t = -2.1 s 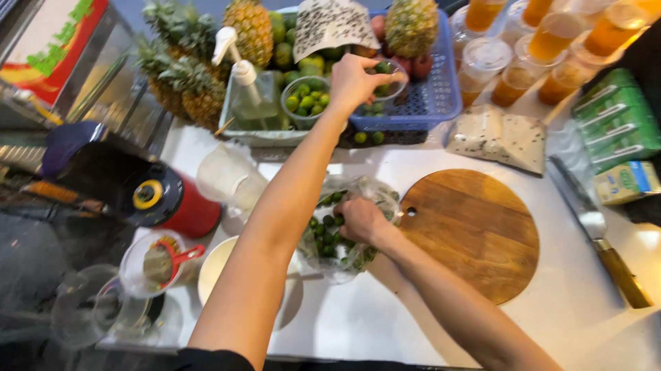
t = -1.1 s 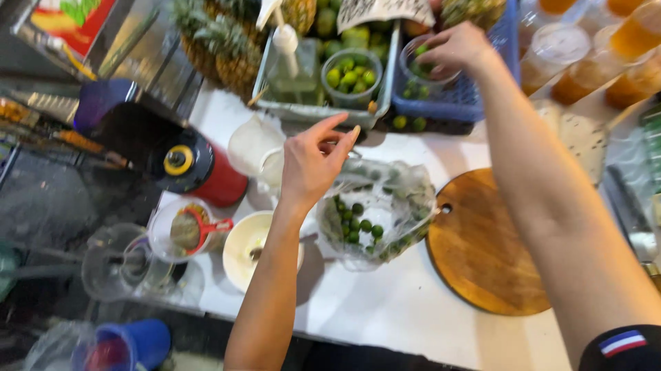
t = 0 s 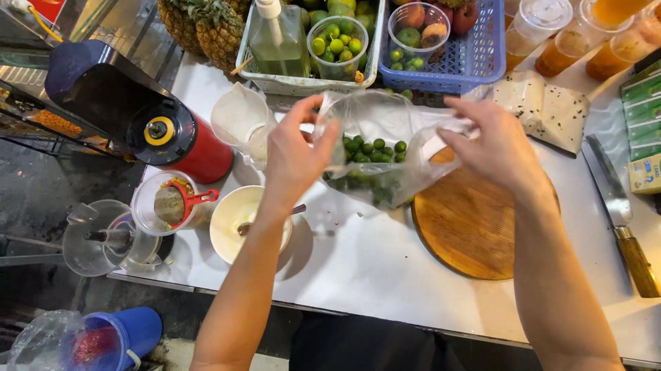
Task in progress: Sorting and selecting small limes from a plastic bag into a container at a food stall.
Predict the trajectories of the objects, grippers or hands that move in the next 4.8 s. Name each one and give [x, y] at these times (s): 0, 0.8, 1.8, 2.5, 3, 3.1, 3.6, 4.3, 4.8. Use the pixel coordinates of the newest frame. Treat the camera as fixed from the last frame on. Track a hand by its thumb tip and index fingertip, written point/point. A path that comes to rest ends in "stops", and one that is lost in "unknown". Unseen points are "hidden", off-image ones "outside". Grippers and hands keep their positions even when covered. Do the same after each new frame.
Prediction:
clear plastic bag of limes: [384, 153] [372, 172] [375, 181] [370, 179] [373, 181] [372, 180] [377, 181] [386, 192] [386, 192]
handful of small green limes: hidden hidden hidden [359, 187] [360, 195] [369, 202] [373, 206] [384, 94] [432, 30]
left hand: [335, 116]/[323, 94] [369, 195]/[369, 182] [379, 203]/[372, 189] [370, 178]/[372, 173] [380, 190]/[381, 191] [385, 203]/[384, 198] [383, 207]/[384, 202] [396, 105]/[388, 91] [428, 39]/[424, 25]
right hand: [443, 127]/[442, 99] [406, 181]/[400, 170] [405, 185]/[399, 170] [398, 174]/[394, 163] [399, 189]/[394, 173] [398, 189]/[392, 173] [399, 200]/[392, 182] [418, 45]/[408, 27] [486, 55]/[485, 41]

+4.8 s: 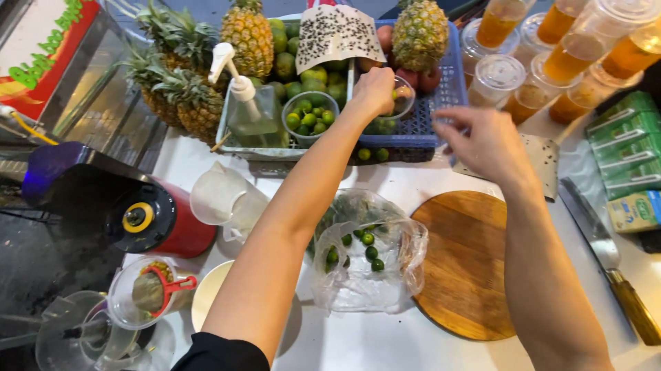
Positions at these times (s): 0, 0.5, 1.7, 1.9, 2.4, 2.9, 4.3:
clear plastic bag of limes: [367, 253] [367, 253] [355, 240] [356, 240] [356, 242] [351, 252] [363, 258]
handful of small green limes: hidden hidden [363, 241] [370, 241] [367, 229] [377, 241] hidden
left hand: [390, 102]/[386, 90] [401, 200]/[402, 196] [348, 260]/[345, 244] [350, 249]/[350, 231] [354, 252]/[352, 239] [355, 273]/[358, 254] [397, 97]/[388, 86]
right hand: [438, 125]/[436, 111] [384, 246]/[378, 239] [361, 249]/[366, 233] [368, 248]/[375, 237] [368, 238]/[376, 227] [365, 248]/[369, 239] [412, 202]/[404, 191]

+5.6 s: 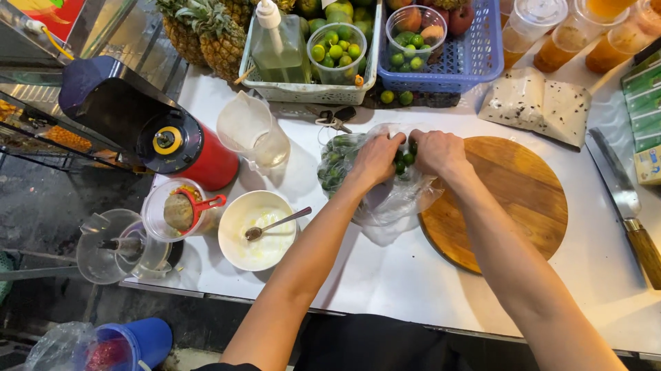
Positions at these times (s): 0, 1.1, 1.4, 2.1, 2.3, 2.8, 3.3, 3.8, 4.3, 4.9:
handful of small green limes: [410, 153] [406, 162] [404, 162] [403, 185] [399, 189] [413, 172] [408, 187] [411, 185] [411, 194] [407, 178]
handful of small green limes: hidden hidden hidden [391, 156] [390, 159] [390, 185] [399, 216] [381, 217] [370, 190] [364, 183]
left hand: [389, 163]/[401, 140] [392, 180]/[392, 167] [391, 145]/[386, 141] [391, 162]/[385, 160] [398, 166]/[385, 160] [395, 193]/[387, 184] [398, 225]/[396, 213] [386, 225]/[381, 217] [373, 200]/[373, 183] [372, 189]/[365, 176]
right hand: [421, 152]/[415, 141] [405, 173]/[403, 157] [402, 173]/[398, 159] [402, 197]/[399, 184] [404, 197]/[395, 187] [406, 181]/[408, 172] [402, 197]/[404, 191] [402, 190]/[403, 177] [404, 180]/[405, 173] [403, 178]/[402, 170]

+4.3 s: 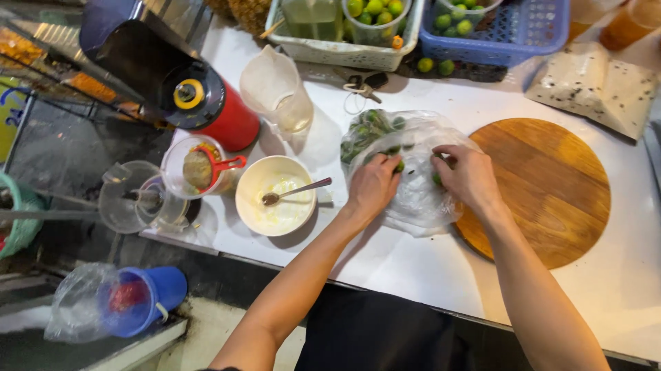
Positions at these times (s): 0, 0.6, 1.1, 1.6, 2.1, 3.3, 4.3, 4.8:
clear plastic bag of limes: [411, 171] [405, 166] [402, 168] [409, 170] [410, 179] [410, 179] [398, 181] [439, 155]
handful of small green limes: [440, 173] [437, 156] [437, 147] [406, 141] [416, 161] hidden hidden hidden
handful of small green limes: [396, 165] [390, 158] [374, 143] [373, 134] [378, 140] hidden hidden hidden
left hand: [397, 176]/[399, 158] [398, 165]/[392, 150] [395, 136]/[392, 134] [389, 128]/[387, 121] [392, 135]/[388, 128] outside [375, 170]/[364, 147] [346, 106]/[349, 107]
right hand: [435, 158]/[436, 150] [433, 155]/[433, 147] [424, 150]/[431, 138] [394, 141]/[399, 124] [408, 151]/[402, 139] outside [432, 187]/[457, 129] [493, 123]/[490, 93]

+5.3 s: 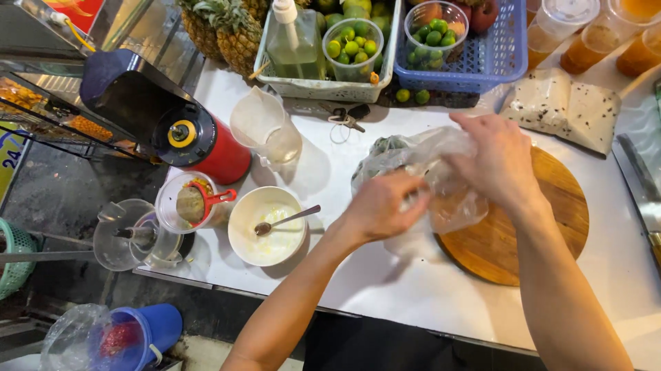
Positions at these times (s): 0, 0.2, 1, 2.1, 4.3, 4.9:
clear plastic bag of limes: [418, 180] [417, 180] [396, 166] [393, 179] [406, 189] [406, 189]
handful of small green limes: hidden hidden hidden [376, 204] [346, 110] [385, 122]
left hand: [416, 189]/[416, 180] [397, 180]/[400, 176] [385, 186]/[381, 167] [373, 213]/[377, 204] [354, 108]/[358, 99] [385, 120]/[394, 111]
right hand: [447, 154]/[454, 117] [418, 171]/[413, 148] [405, 182]/[398, 161] [390, 200]/[392, 183] [411, 45]/[419, 31] [512, 131]/[503, 117]

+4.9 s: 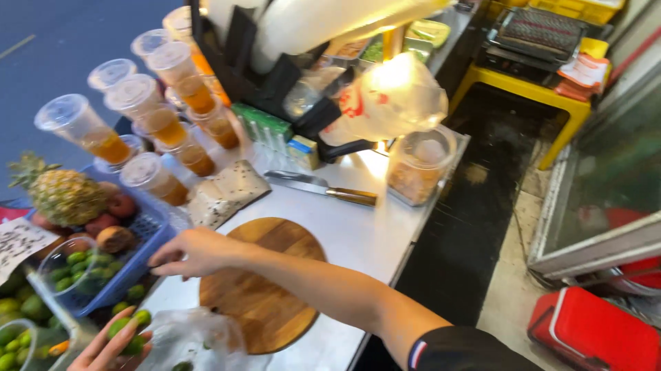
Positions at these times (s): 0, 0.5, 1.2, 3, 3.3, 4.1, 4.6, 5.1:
handful of small green limes: [129, 332] [321, 215] [211, 319] hidden hidden hidden hidden hidden
handful of small green limes: hidden hidden hidden outside outside [168, 365] [44, 253] [53, 246]
left hand: [123, 334]/[128, 316] [295, 222]/[297, 212] [203, 314]/[208, 293] unknown
right hand: [156, 274]/[151, 267] [359, 188]/[338, 183] [229, 306]/[205, 301] outside outside [175, 370]/[165, 362] [39, 271]/[39, 255] [49, 267]/[51, 249]

